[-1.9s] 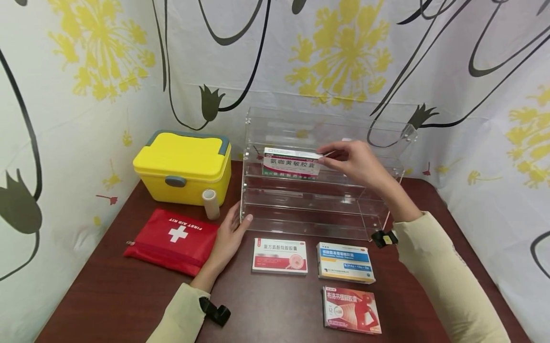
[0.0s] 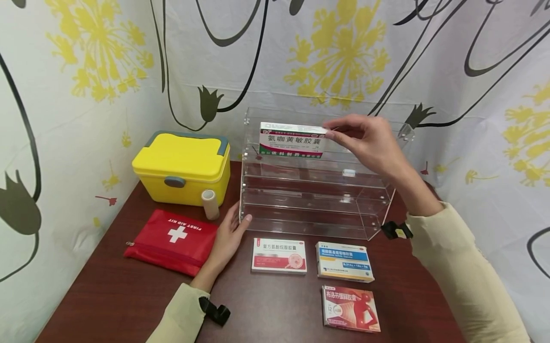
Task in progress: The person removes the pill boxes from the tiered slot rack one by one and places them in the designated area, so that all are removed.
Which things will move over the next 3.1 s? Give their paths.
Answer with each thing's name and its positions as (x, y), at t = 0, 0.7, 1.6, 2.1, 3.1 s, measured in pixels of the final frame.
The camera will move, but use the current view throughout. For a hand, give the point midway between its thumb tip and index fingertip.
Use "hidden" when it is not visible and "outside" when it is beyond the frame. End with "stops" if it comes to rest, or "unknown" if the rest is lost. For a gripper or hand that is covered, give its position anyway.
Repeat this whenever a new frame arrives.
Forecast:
white, green and magenta pill box: (292, 140) (296, 206) (281, 283) (280, 293) (280, 294)
right hand: (332, 133) (333, 197) (313, 266) (310, 277) (308, 279)

